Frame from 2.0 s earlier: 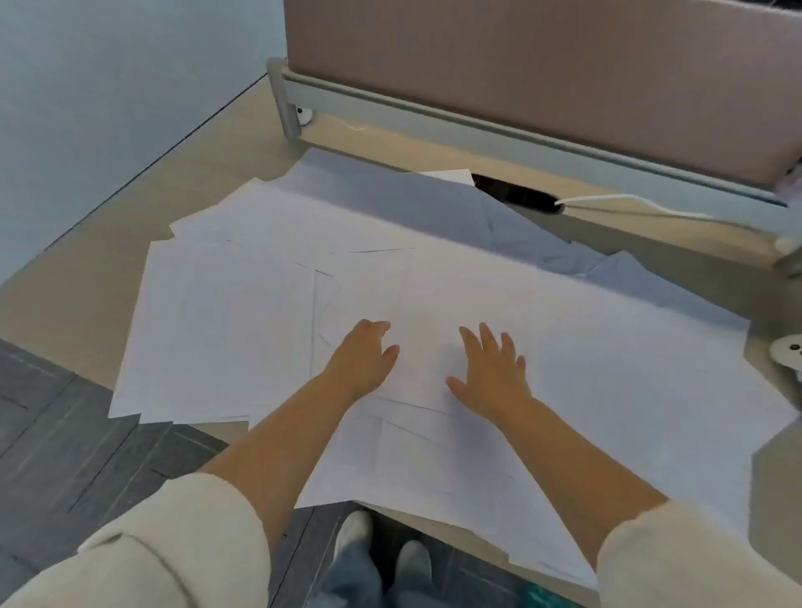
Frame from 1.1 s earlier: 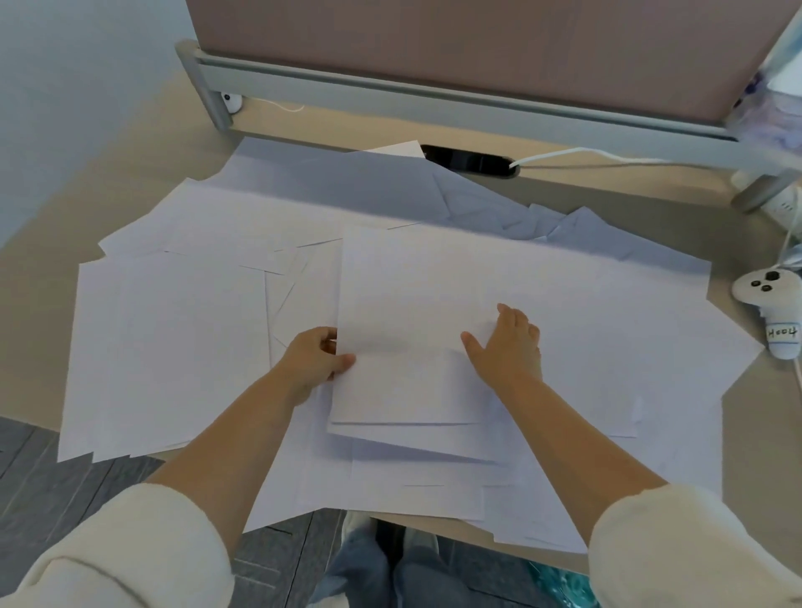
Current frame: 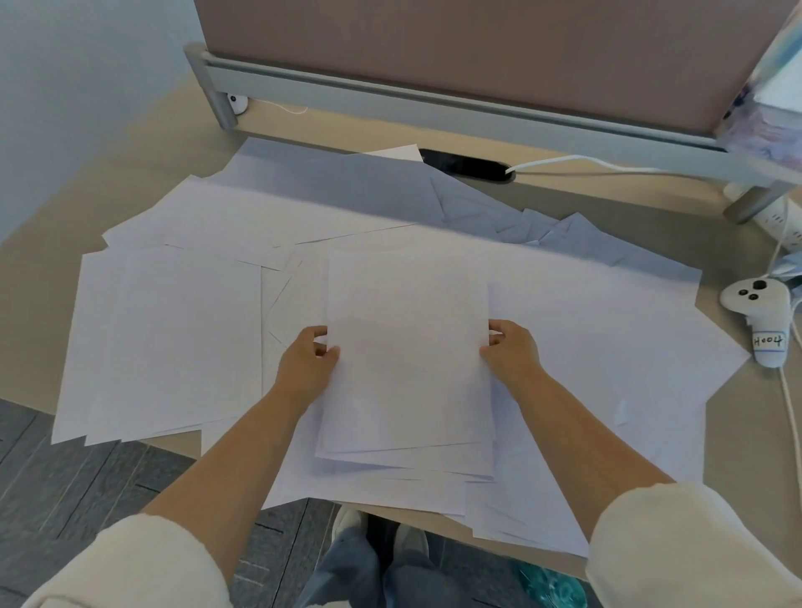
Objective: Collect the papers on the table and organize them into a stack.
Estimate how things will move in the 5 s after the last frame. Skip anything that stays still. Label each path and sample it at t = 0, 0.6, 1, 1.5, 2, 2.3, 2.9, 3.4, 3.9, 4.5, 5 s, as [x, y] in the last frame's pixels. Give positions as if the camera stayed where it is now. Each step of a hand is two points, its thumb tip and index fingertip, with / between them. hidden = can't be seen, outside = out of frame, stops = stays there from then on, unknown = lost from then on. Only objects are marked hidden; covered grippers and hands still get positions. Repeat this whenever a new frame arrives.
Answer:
stack of white paper sheets: [407, 357] [424, 364] [457, 346] [510, 342] [505, 345] [505, 342] [490, 359] [462, 351] [434, 370] [428, 373] [382, 348]
left hand: [337, 345]/[327, 328] [354, 349]/[344, 344] [386, 345]/[387, 342] [447, 333]/[442, 324] [446, 341]/[433, 313] [429, 336]/[441, 343] [405, 342]/[418, 346] [408, 347]/[401, 316] [340, 349]/[320, 332] [364, 356]/[353, 350] [323, 348]/[325, 332]
right hand: [489, 348]/[478, 328] [490, 342]/[491, 330] [524, 337]/[523, 333] [585, 332]/[599, 337] [577, 335]/[573, 320] [590, 339]/[578, 327] [585, 348]/[574, 325] [529, 322]/[545, 317] [500, 364]/[502, 353] [493, 350]/[497, 345] [447, 321]/[474, 315]

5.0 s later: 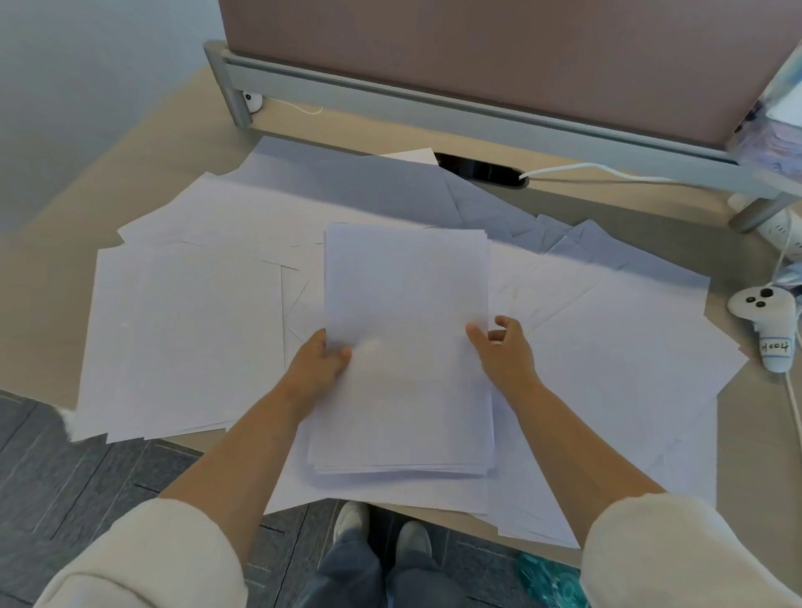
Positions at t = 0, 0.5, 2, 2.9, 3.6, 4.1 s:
stack of white paper sheets: [405, 349] [399, 371] [366, 394] [254, 334] [202, 328] [207, 328]
left hand: [347, 348]/[347, 332] [326, 338]/[314, 333] [304, 347]/[303, 366] [192, 346]/[170, 329] [128, 333]/[129, 337] [135, 338]/[131, 335]
right hand: [470, 323]/[494, 317] [471, 353]/[467, 350] [429, 363]/[435, 345] [302, 292]/[326, 283] [277, 304]/[272, 304] [268, 305]/[278, 294]

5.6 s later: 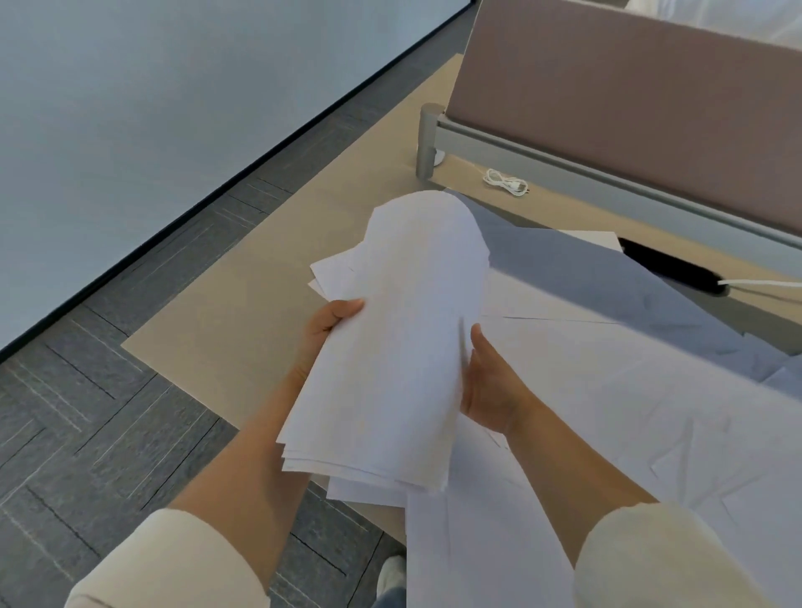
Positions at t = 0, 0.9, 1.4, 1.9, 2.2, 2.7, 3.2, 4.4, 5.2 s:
stack of white paper sheets: [395, 345] [756, 490] outside outside outside outside outside outside outside
left hand: [372, 318]/[399, 306] [666, 449]/[654, 443] [755, 495]/[750, 492] [753, 489]/[729, 470] [750, 487]/[722, 463] [689, 451]/[669, 429] [719, 500]/[696, 471] [703, 467]/[691, 470] [746, 537]/[745, 536]
right hand: [468, 327]/[426, 339] outside outside outside outside outside outside outside outside

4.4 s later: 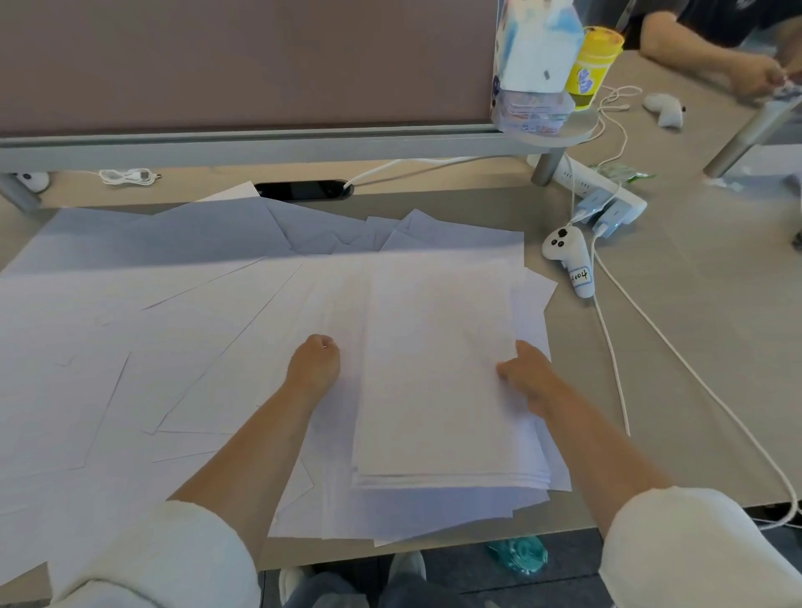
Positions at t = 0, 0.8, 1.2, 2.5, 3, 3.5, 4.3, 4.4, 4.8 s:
stack of white paper sheets: [442, 370] [424, 399] [412, 410] [422, 339] [398, 335] [405, 335] [430, 318] [433, 310] [441, 295]
left hand: [325, 343]/[334, 348] [359, 377]/[360, 377] [355, 388]/[340, 391] [313, 344]/[311, 331] [308, 346]/[289, 332] [338, 398]/[318, 314] [371, 382]/[352, 306] [377, 379]/[354, 306] [393, 371]/[369, 309]
right hand: [502, 369]/[497, 348] [482, 364]/[492, 384] [468, 374]/[475, 363] [478, 332]/[478, 330] [462, 329]/[474, 336] [450, 331]/[473, 325] [470, 317]/[491, 314] [468, 317]/[507, 315] [433, 395]/[491, 308]

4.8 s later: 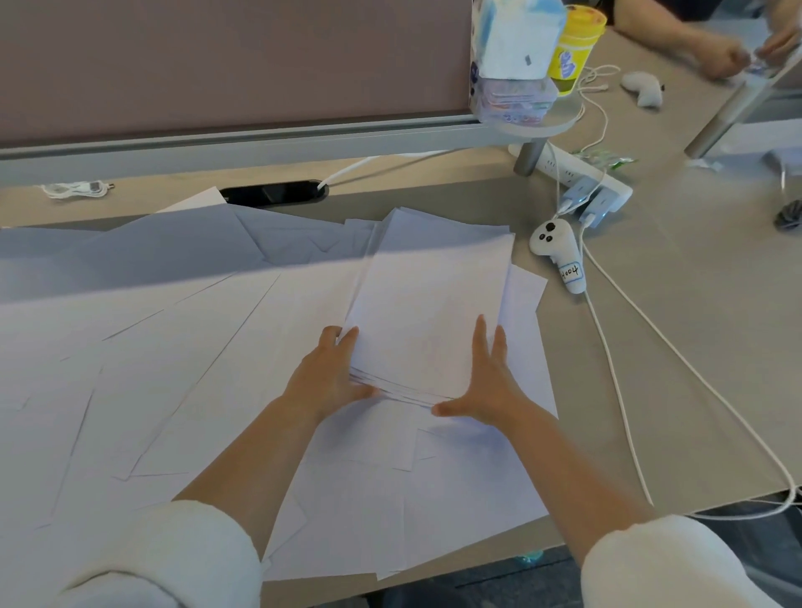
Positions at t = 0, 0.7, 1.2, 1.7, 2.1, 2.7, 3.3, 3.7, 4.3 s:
stack of white paper sheets: [430, 305] [431, 304] [412, 331] [363, 358] [360, 354] [421, 307] [451, 300] [451, 304] [423, 316]
left hand: [384, 389]/[354, 323] [380, 384]/[349, 318] [322, 363]/[322, 344] [265, 374]/[261, 356] [270, 367]/[276, 378] [357, 317]/[351, 293] [389, 310]/[374, 294] [391, 312]/[378, 302] [362, 330]/[349, 334]
right hand: [429, 411]/[483, 314] [453, 357]/[507, 328] [452, 375]/[449, 352] [425, 351]/[427, 362] [415, 342]/[421, 327] [482, 316]/[478, 322] [509, 303]/[501, 303] [512, 313]/[509, 314] [487, 321]/[479, 307]

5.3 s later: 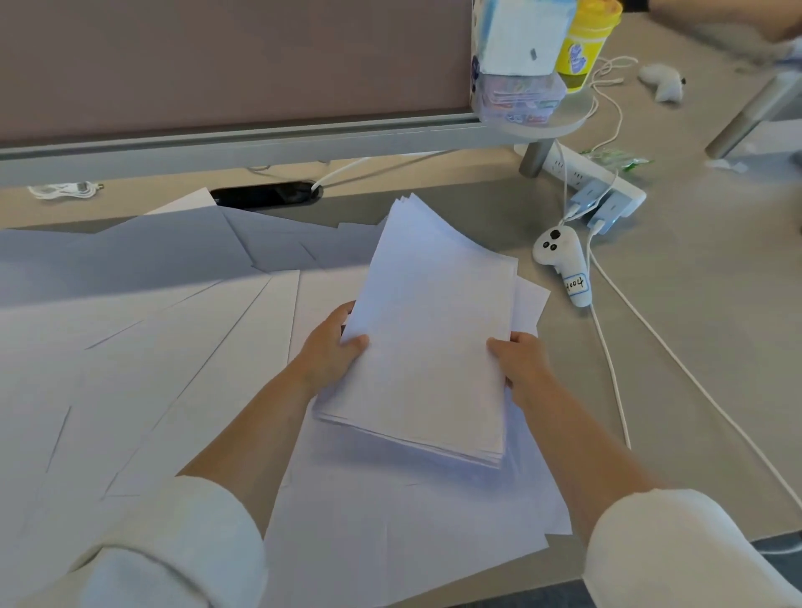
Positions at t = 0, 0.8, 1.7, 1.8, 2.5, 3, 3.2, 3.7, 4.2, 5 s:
stack of white paper sheets: [424, 336] [450, 357] [466, 325] [485, 316] [432, 368] [434, 377] [442, 396] [455, 349] [439, 396] [424, 361]
left hand: [365, 334]/[362, 304] [396, 354]/[365, 308] [385, 336]/[368, 315] [387, 330]/[375, 313] [372, 319]/[382, 317] [349, 351]/[360, 356] [364, 366]/[365, 373] [328, 328]/[372, 342] [357, 362]/[365, 375] [362, 222]/[397, 233]
right hand: [485, 346]/[487, 346] [515, 345]/[523, 355] [522, 304]/[506, 289] [546, 293]/[526, 280] [506, 348]/[490, 335] [509, 364]/[500, 347] [500, 383]/[488, 374] [518, 381]/[513, 352] [502, 385]/[500, 372] [500, 394]/[496, 375]

